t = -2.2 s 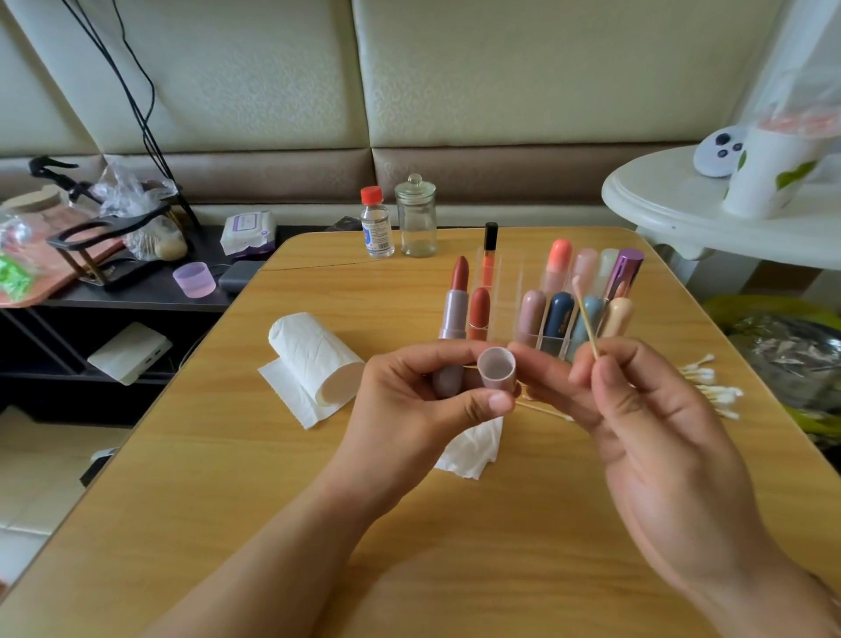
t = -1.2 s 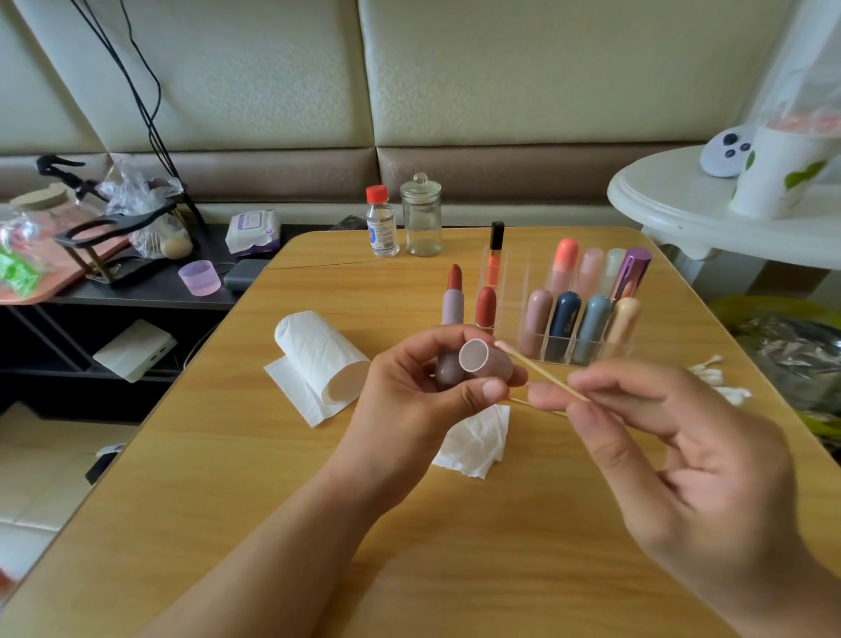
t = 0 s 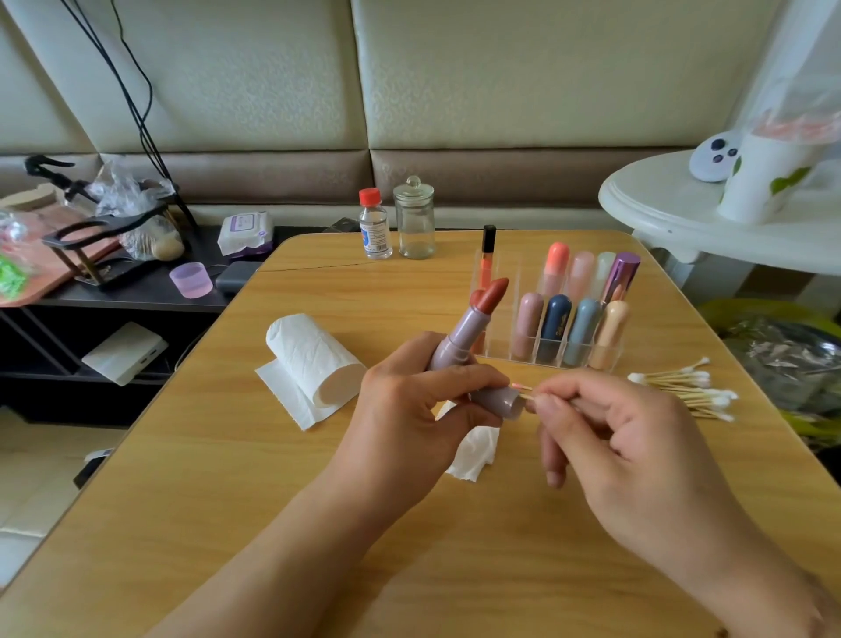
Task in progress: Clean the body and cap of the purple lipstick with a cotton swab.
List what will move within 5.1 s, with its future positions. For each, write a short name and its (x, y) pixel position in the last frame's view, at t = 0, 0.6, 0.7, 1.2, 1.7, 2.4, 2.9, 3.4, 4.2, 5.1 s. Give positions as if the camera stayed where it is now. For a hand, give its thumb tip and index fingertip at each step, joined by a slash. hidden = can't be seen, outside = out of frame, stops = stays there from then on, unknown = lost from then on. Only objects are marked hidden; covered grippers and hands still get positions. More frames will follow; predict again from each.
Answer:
purple lipstick body: (463, 335) (444, 329) (444, 329) (414, 310) (426, 322) (408, 319) (389, 308) (382, 302) (364, 309) (462, 324)
purple lipstick cap: (499, 401) (477, 388) (477, 388) (463, 355) (473, 363) (457, 344) (446, 323) (429, 317) (419, 316) (510, 390)
small folded white tissue: (473, 449) (473, 449) (473, 449) (473, 449) (473, 449) (450, 453) (478, 404) (468, 425) (453, 423) (585, 389)
left hand: (490, 404)/(501, 370) (474, 395)/(487, 361) (474, 394)/(487, 361) (471, 381)/(474, 337) (478, 387)/(480, 346) (469, 367)/(468, 338) (461, 346)/(463, 322) (444, 326)/(455, 310) (424, 332)/(432, 310) (520, 408)/(520, 367)
right hand: (541, 392)/(531, 433) (549, 392)/(540, 422) (544, 407)/(530, 433) (579, 382)/(571, 387) (555, 421)/(557, 421) (460, 455)/(483, 428) (486, 405)/(500, 379) (464, 439)/(487, 404) (432, 491)/(446, 398) (546, 388)/(534, 378)

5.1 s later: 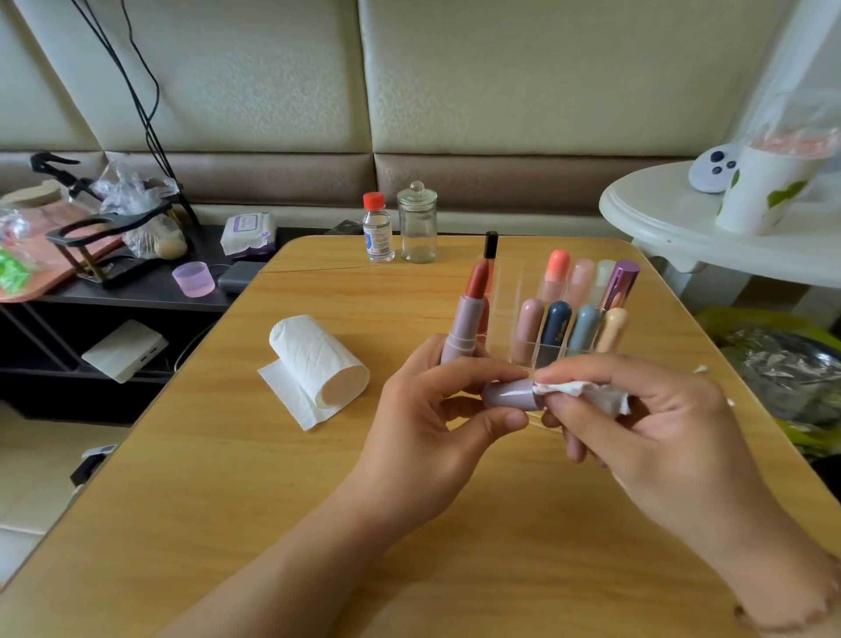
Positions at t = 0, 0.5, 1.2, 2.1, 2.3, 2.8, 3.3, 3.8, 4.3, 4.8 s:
purple lipstick body: (464, 329) (471, 332) (475, 339) (465, 330) (465, 328) (484, 351) (418, 298) (442, 310) (469, 322) (504, 339)
purple lipstick cap: (510, 395) (509, 400) (506, 410) (498, 395) (500, 397) (500, 416) (453, 339) (474, 366) (606, 363) (583, 394)
small folded white tissue: (585, 395) (583, 398) (536, 409) (540, 399) (537, 418) (534, 405) (531, 391) (483, 462) stops
left hand: (520, 412)/(521, 372) (520, 415)/(523, 379) (522, 426)/(528, 396) (512, 409)/(521, 383) (513, 417)/(516, 376) (504, 422)/(520, 412) (463, 348)/(477, 337) (475, 369)/(495, 342) (514, 384)/(534, 338) (552, 417)/(563, 353)
right hand: (546, 393)/(534, 383) (556, 406)/(551, 371) (530, 415)/(533, 416) (529, 407)/(540, 390) (534, 393)/(529, 405) (539, 413)/(535, 433) (557, 399)/(557, 385) (502, 436)/(517, 425) (618, 369)/(588, 347) (511, 387)/(519, 351)

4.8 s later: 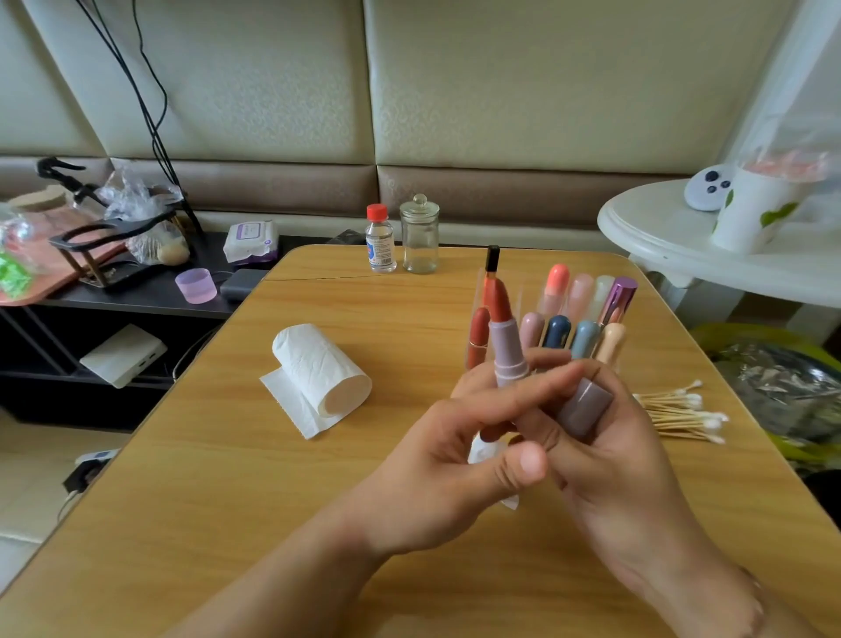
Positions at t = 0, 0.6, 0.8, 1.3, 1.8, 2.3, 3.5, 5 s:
purple lipstick body: (507, 353) (488, 385) (486, 377) (489, 380) (486, 381) (455, 352) (512, 382) (504, 331)
purple lipstick cap: (583, 408) (564, 420) (594, 428) (595, 420) (590, 422) (609, 403) (568, 376) hidden
white tissue roll: (322, 370) (322, 370) (322, 370) (322, 370) (322, 370) (322, 370) (322, 370) (326, 339)
left hand: (554, 430)/(564, 366) (502, 373)/(521, 381) (502, 379)/(512, 376) (492, 369)/(503, 368) (497, 374)/(505, 362) (481, 360)/(474, 321) (527, 406)/(492, 351) (351, 350)/(288, 267)
right hand: (515, 400)/(521, 364) (517, 435)/(533, 401) (488, 439)/(557, 418) (506, 418)/(560, 406) (488, 423)/(550, 404) (618, 375)/(578, 391) (560, 388)/(547, 356) (423, 348)/(435, 348)

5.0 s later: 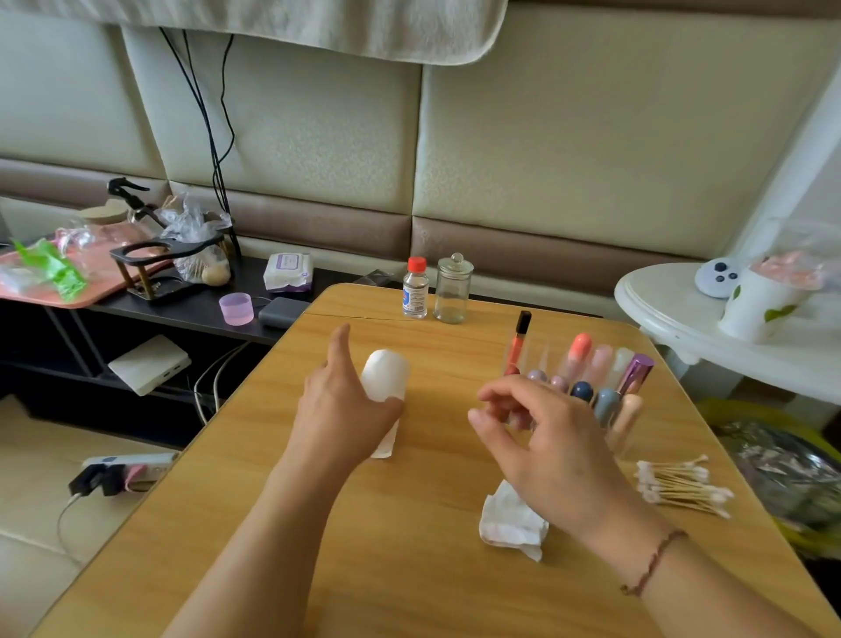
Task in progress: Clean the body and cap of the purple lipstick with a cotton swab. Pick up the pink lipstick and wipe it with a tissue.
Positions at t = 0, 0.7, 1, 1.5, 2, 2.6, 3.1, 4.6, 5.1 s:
white tissue roll: (382, 384) (477, 407) (488, 444) (379, 403) (383, 359) (430, 421) (442, 431) stops
large white tissue sheet: hidden (518, 347) (607, 358) (727, 369) (410, 480) (446, 498) stops
pink lipstick body: (559, 385) (559, 385) (559, 385) (559, 385) (559, 385) (559, 385) (559, 385) (548, 458) (557, 460)
pink lipstick cap: (560, 383) (560, 383) (560, 383) (560, 383) (560, 383) (560, 383) (560, 383) (582, 445) (588, 448)
left hand: (393, 393)/(347, 313) (499, 387)/(473, 376) (503, 409)/(500, 401) (393, 381)/(369, 365) (382, 329)/(395, 311) (433, 395)/(411, 360) (506, 377)/(497, 350) (597, 440)/(595, 479) (593, 457)/(579, 479)
right hand: (470, 403)/(475, 403) (504, 370)/(504, 370) (643, 335)/(626, 331) (734, 311)/(686, 329) (419, 436)/(428, 426) (683, 393)/(688, 386) (554, 382)/(548, 348) (589, 443)/(561, 440) (599, 449)/(573, 438)

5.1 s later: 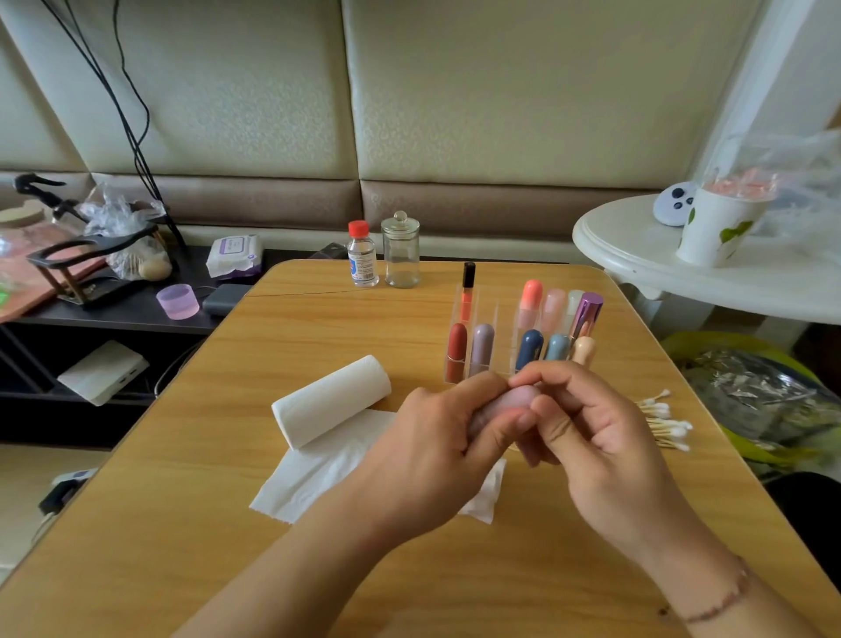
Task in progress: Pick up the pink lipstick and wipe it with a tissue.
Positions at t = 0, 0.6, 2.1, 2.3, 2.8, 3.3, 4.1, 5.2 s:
small folded white tissue: (485, 493) (485, 493) (485, 493) (485, 493) (485, 493) (485, 493) (485, 493) (482, 381)
pink lipstick body: (491, 416) (427, 350) (485, 379) (485, 387) (497, 399) (498, 394) (559, 352) (501, 385)
pink lipstick cap: (523, 399) (504, 423) hidden (470, 440) (470, 440) (470, 440) (480, 445) (475, 471)
left hand: (530, 407)/(514, 433) (432, 353)/(426, 306) (471, 368)/(501, 362) (478, 361)/(500, 361) (494, 380)/(512, 374) (498, 385)/(514, 374) (476, 430)/(453, 417) (487, 383)/(498, 361)
right hand: (533, 398)/(506, 390) (496, 435)/(504, 421) (513, 415)/(475, 428) (510, 404)/(473, 454) (515, 388)/(497, 463) (532, 379)/(481, 471) (594, 368)/(541, 424) (523, 405)/(492, 457)

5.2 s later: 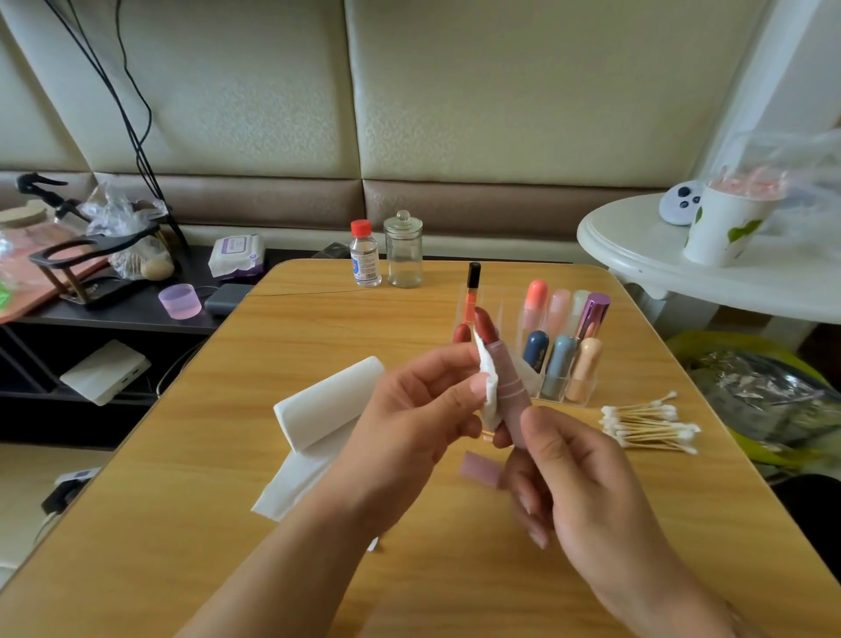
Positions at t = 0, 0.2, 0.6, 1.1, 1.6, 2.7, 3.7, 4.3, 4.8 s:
small folded white tissue: (489, 383) (495, 402) (497, 399) (485, 401) (488, 398) hidden hidden (492, 405) (511, 391)
pink lipstick body: (507, 387) (505, 384) (506, 394) (495, 400) (492, 397) (483, 434) (527, 353) (580, 345) (600, 337)
pink lipstick cap: (484, 470) (484, 470) (484, 470) (484, 470) (484, 470) (484, 470) (465, 432) hidden hidden
left hand: (493, 385)/(504, 362) (494, 391)/(501, 404) (496, 382)/(507, 404) (497, 387)/(502, 417) (496, 380)/(499, 419) (323, 407)/(361, 391) (461, 370)/(451, 346) (501, 408)/(494, 342) (492, 408)/(498, 358)
right hand: (531, 407)/(499, 460) (516, 423)/(492, 448) (506, 423)/(497, 435) (525, 419)/(494, 467) (517, 420)/(490, 454) (493, 471)/(469, 477) (534, 376)/(514, 399) (588, 374)/(529, 376) (617, 365)/(563, 366)

